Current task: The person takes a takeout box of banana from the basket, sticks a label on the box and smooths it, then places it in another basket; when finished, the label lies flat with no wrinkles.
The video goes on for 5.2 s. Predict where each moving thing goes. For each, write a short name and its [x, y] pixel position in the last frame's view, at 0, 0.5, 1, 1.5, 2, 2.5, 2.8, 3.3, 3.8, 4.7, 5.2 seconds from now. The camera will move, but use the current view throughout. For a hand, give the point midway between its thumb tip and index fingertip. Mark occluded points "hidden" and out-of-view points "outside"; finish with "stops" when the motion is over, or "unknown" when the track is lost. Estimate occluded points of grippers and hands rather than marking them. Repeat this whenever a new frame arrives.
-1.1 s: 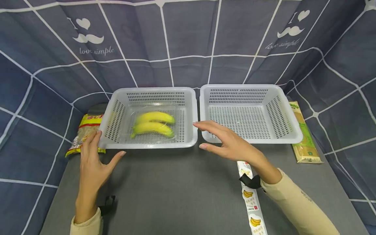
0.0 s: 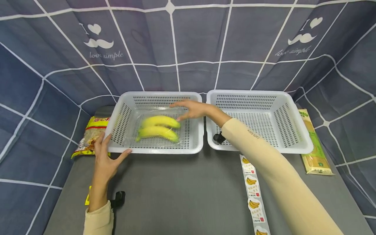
clear plastic box of bananas: [159, 128] [159, 128] [159, 128] [156, 129] [157, 127] [159, 126] [159, 125] [162, 120] [165, 120] [185, 176] [194, 192]
right hand: [170, 114] [168, 119] [168, 119] [167, 119] [169, 116] [171, 112] [172, 110] [181, 104] [189, 103] [212, 155] [219, 175]

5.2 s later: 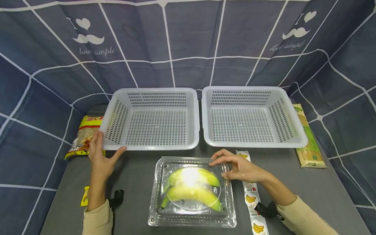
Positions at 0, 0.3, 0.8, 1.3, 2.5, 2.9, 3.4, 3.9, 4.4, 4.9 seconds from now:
clear plastic box of bananas: [192, 191] [193, 187] [195, 182] stops
white strip of banana labels: [251, 193] [251, 193] [251, 193] [251, 193] [251, 193] [251, 193] [249, 193] [248, 191] [248, 189] [248, 186]
right hand: [217, 172] [216, 170] [214, 164] [214, 164] [225, 166] [247, 167] [241, 176] [246, 173] stops

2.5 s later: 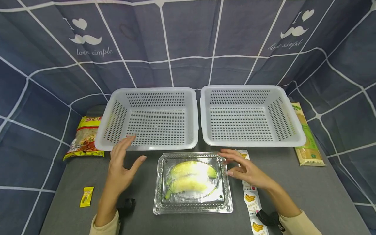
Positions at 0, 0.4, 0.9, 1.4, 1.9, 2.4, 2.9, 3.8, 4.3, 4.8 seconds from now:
white strip of banana labels: [250, 192] [250, 192] [249, 192] [248, 190] [247, 188] [247, 185] [249, 183] [229, 159] [210, 150] [200, 150]
banana label sticker: [252, 204] [252, 204] [252, 204] [252, 204] [252, 204] [252, 204] [251, 197] [231, 173] [210, 166] [199, 166]
left hand: [137, 148] [170, 165] [170, 166] [170, 165] [171, 163] [171, 163] [171, 164] [182, 164] [188, 170] [188, 171]
right hand: [224, 165] [246, 166] [240, 176] [245, 172] [245, 171] [245, 169] [247, 167] [229, 145] [210, 134] [201, 134]

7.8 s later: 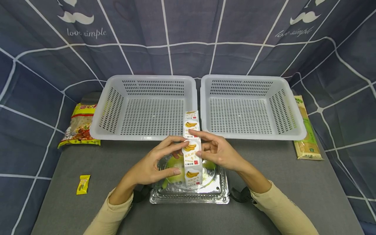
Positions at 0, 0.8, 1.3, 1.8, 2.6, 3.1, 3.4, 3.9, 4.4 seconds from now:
white strip of banana labels: [192, 139] [192, 139] [196, 144] [201, 146] [234, 166] [238, 179] stops
banana label sticker: [191, 153] [190, 153] [195, 158] [187, 151] [181, 159] [181, 162] [182, 163] [184, 166] [184, 166]
left hand: [183, 158] [181, 158] [182, 162] [168, 156] [165, 161] [166, 163] [167, 163] [170, 166] [170, 166]
right hand: [192, 144] [192, 145] [198, 146] [202, 148] [235, 162] [239, 172] [238, 174] [237, 171] [235, 172]

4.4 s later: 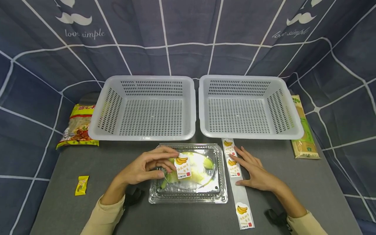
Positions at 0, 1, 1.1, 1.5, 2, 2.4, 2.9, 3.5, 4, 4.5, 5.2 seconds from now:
left hand: [169, 166] [170, 167] [170, 167] [171, 168] [174, 169] [176, 168] [177, 168] [178, 170] [176, 171] stops
right hand: [233, 171] [233, 171] [234, 171] [234, 168] [219, 173] [204, 183] [201, 184] [199, 188] stops

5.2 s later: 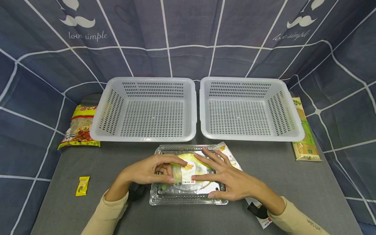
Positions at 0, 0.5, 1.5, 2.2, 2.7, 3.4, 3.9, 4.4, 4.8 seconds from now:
clear plastic box of bananas: [189, 174] [189, 174] [189, 174] [189, 175] [189, 175] [187, 177] [185, 183] [189, 162] [200, 131]
banana label sticker: [189, 172] [189, 172] [189, 172] [188, 173] [188, 172] [185, 174] [184, 178] [187, 157] [198, 127]
left hand: [178, 174] [159, 162] [161, 161] [162, 162] [162, 162] [157, 161] [152, 162] [154, 140] [167, 113]
right hand: [200, 188] [216, 167] [277, 128] [282, 127] stops

